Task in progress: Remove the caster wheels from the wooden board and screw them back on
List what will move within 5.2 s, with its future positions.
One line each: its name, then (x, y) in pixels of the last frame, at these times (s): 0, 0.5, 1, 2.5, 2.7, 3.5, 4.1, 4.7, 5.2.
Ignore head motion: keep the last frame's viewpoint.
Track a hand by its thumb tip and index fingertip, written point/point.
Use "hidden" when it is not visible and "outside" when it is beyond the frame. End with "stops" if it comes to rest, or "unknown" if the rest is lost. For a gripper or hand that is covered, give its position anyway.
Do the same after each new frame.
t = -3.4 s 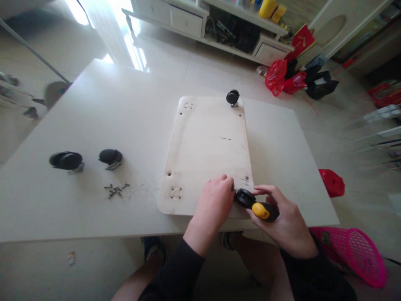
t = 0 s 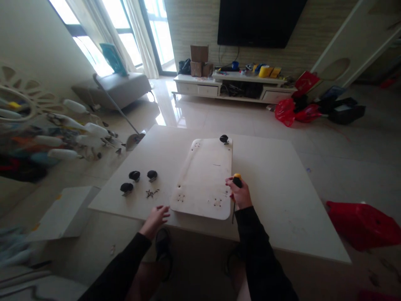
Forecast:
light wooden board: (206, 176) (205, 175) (211, 165) hidden hidden (201, 167) (192, 162) stops
yellow and black screwdriver: (237, 183) (248, 185) (250, 183) (256, 186) (250, 191) (254, 179) (225, 177) (204, 177) (203, 179)
black caster wheel: (224, 139) (224, 139) (224, 139) (224, 139) (224, 139) (224, 139) (224, 139) (198, 184) (201, 184)
left hand: (168, 205)/(165, 206) (206, 204)/(194, 203) (183, 180)/(173, 177) unknown
right hand: (226, 178)/(227, 181) (239, 182)/(242, 184) (242, 181)/(244, 183) (249, 183)/(250, 187) (241, 193)/(245, 193) (252, 176)/(257, 174) (219, 179)/(231, 174) (197, 181)/(211, 173) (195, 184)/(209, 175)

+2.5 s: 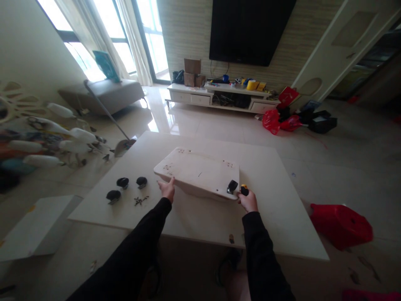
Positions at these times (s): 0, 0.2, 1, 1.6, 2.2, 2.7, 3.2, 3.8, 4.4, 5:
light wooden board: hidden hidden (191, 173) (182, 168) stops
yellow and black screwdriver: (244, 191) (239, 195) (240, 183) (213, 181) (193, 182) (192, 184) (189, 187) (186, 187) (185, 183) (184, 184)
black caster wheel: (232, 186) (232, 186) (232, 186) (232, 186) (174, 191) (175, 192) (175, 191) (174, 191) (176, 194) hidden
right hand: (238, 188)/(239, 191) (230, 197)/(233, 198) (238, 181)/(243, 178) (207, 184)/(218, 178) (186, 186)/(199, 178) (184, 189)/(198, 180) (182, 193)/(194, 182) (182, 194)/(189, 180) (182, 189)/(185, 174) (178, 191)/(188, 178)

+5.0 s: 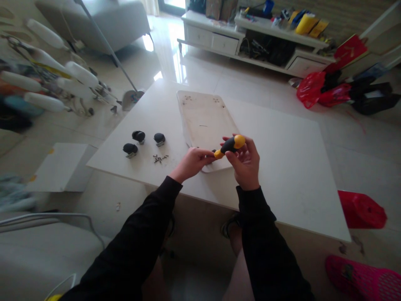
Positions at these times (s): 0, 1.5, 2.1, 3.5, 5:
right hand: (222, 154)/(232, 138) (213, 154)/(225, 143) (211, 154)/(224, 147) (216, 152)/(228, 145) (214, 154)/(228, 142)

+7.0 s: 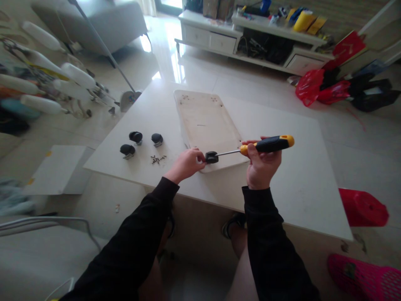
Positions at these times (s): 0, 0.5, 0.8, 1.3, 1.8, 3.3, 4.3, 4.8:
yellow and black screwdriver: (267, 145) (271, 143) (268, 142) (258, 141) (246, 144) (234, 142) (229, 142) (230, 141)
black caster wheel: (211, 157) (211, 156) (211, 156) (211, 156) (206, 153) hidden (218, 156) (219, 155)
left hand: (203, 163)/(204, 163) (158, 152)/(159, 153) (162, 148)/(162, 149) (203, 162)/(207, 157) (201, 164)/(204, 165) (217, 155)/(218, 157) (218, 156)/(211, 159) (219, 158)/(215, 158)
right hand: (247, 143)/(262, 139) (253, 141)/(267, 137) (251, 140)/(267, 135) (243, 146)/(261, 139) (229, 150)/(250, 145) (223, 149)/(241, 136) (223, 149)/(235, 133) (222, 150)/(234, 135)

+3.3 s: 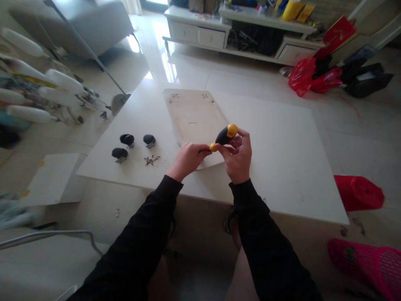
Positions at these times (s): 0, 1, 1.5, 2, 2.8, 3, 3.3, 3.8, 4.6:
yellow and black screwdriver: (224, 136) (218, 136) (219, 135) (220, 134) (221, 135) (223, 136) (224, 135) (220, 134) (249, 133)
left hand: (210, 151)/(211, 153) (211, 153)/(204, 156) (212, 154)/(207, 155) (211, 154)/(208, 155) (211, 153)/(206, 157) (209, 150)/(207, 155) (211, 153)/(209, 156) (208, 153)/(206, 155) (199, 161)/(199, 161)
right hand: (213, 145)/(230, 130) (212, 145)/(224, 128) (211, 145)/(223, 129) (212, 144)/(223, 130) (211, 144)/(224, 131) (211, 145)/(223, 131) (212, 142)/(225, 131) (212, 144)/(225, 131) (234, 137)/(250, 125)

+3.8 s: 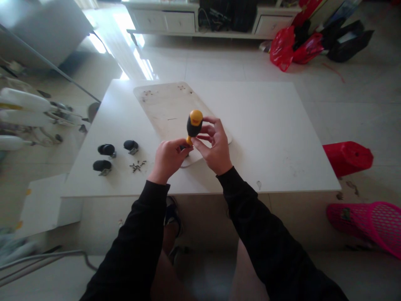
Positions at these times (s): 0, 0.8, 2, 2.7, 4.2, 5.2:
yellow and black screwdriver: (194, 125) (224, 119) (226, 116) (225, 114) (222, 130) (216, 128)
black caster wheel: hidden (185, 148) (183, 147) (183, 147) (210, 152) (209, 154)
left hand: (191, 148)/(190, 151) (185, 158)/(184, 158) (136, 151)/(133, 151) (164, 152)/(164, 154) (197, 160)/(208, 152) (211, 151)/(215, 148)
right hand: (187, 138)/(199, 121) (209, 126)/(225, 110) (211, 123)/(231, 114) (210, 121)/(232, 111) (213, 139)/(224, 121) (212, 140)/(217, 122)

